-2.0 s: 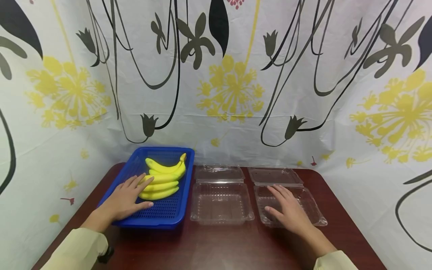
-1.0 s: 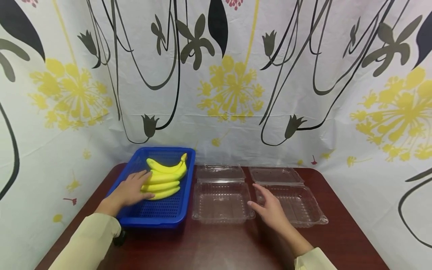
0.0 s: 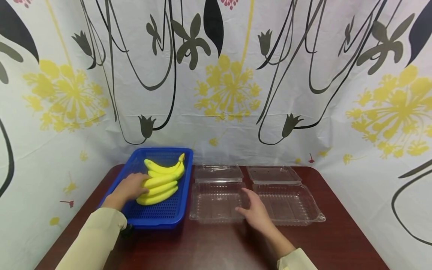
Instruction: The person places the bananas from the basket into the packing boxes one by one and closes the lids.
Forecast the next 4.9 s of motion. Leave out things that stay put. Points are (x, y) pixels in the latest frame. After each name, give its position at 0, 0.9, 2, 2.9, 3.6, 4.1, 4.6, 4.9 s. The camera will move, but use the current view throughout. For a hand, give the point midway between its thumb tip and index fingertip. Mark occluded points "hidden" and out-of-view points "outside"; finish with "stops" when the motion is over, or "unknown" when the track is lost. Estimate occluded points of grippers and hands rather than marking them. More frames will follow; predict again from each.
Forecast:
yellow banana bunch: (157, 191) (160, 193) (167, 178) (188, 170) (218, 178) (225, 186) (225, 193) (225, 198)
left hand: (154, 185) (157, 189) (167, 175) (184, 169) (210, 177) (220, 185) (222, 190) (222, 192)

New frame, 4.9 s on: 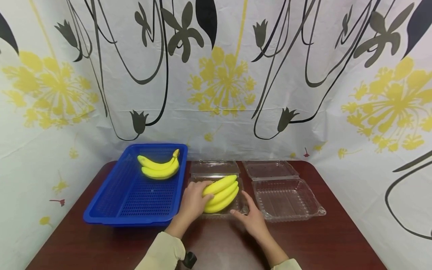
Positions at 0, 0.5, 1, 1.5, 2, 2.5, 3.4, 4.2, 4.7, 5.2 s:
left hand: (217, 189) (217, 192) (213, 192) (203, 197) (196, 199) (196, 202) (199, 204) stops
right hand: (241, 200) (241, 200) (241, 200) (240, 199) (243, 186) (246, 171) (248, 164) (253, 165) stops

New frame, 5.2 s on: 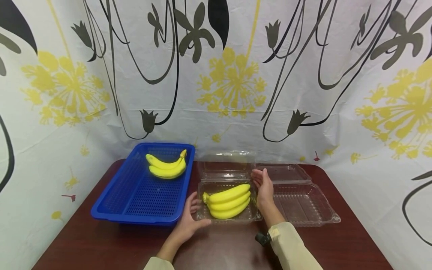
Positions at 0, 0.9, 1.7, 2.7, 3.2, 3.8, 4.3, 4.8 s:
yellow banana bunch: (228, 202) (228, 202) (228, 202) (226, 188) stops
clear plastic clamshell box: (227, 195) (229, 196) (228, 195) (226, 188) stops
left hand: (207, 206) (206, 205) (205, 203) (204, 191) stops
right hand: (263, 170) (267, 175) (252, 185) (250, 179) (251, 181) (252, 181) (257, 184) (257, 185)

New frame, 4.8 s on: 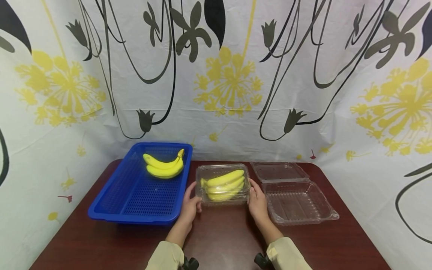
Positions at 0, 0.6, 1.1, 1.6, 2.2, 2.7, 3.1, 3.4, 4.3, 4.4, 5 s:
left hand: (201, 190) (200, 190) (201, 190) (203, 191) (208, 189) (207, 185) (196, 180) (188, 174) (171, 161) stops
right hand: (255, 183) (254, 183) (255, 184) (254, 189) (255, 188) (264, 189) (270, 189) (276, 186) (292, 182) (296, 181) (306, 183)

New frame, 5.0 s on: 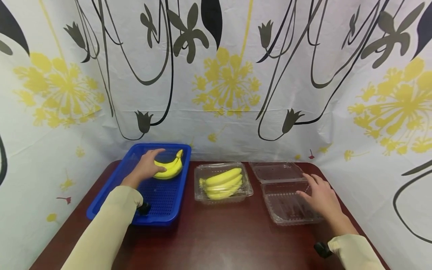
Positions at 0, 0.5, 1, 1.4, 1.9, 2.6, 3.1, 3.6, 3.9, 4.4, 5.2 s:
yellow banana bunch: (165, 168) (164, 168) (164, 168) (166, 169) (164, 172) (163, 169) (161, 162) (166, 153) (174, 153) (189, 158) (216, 169)
clear plastic clamshell box: (289, 194) (288, 193) (287, 193) (285, 194) (280, 194) (277, 194) (275, 194) stops
left hand: (169, 159) (166, 162) (158, 163) (157, 165) (154, 166) (154, 161) (151, 156) (154, 149) (161, 149) (176, 153) (202, 163)
right hand: (304, 183) (309, 188) (311, 189) (310, 192) (308, 192) (309, 195) (307, 196) stops

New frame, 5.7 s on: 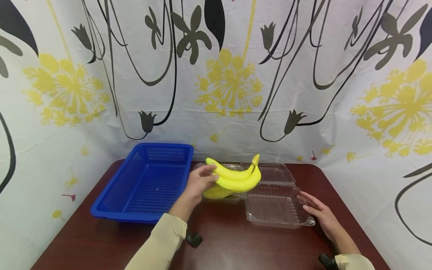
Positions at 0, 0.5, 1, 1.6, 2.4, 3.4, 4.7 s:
yellow banana bunch: (236, 178) (258, 190) (272, 200) (277, 206) stops
left hand: (222, 172) (243, 183) (258, 193) (266, 198) (266, 200) (255, 204) (255, 210)
right hand: (306, 199) (306, 199) (306, 198) (306, 198) (306, 198) (306, 198) (309, 178)

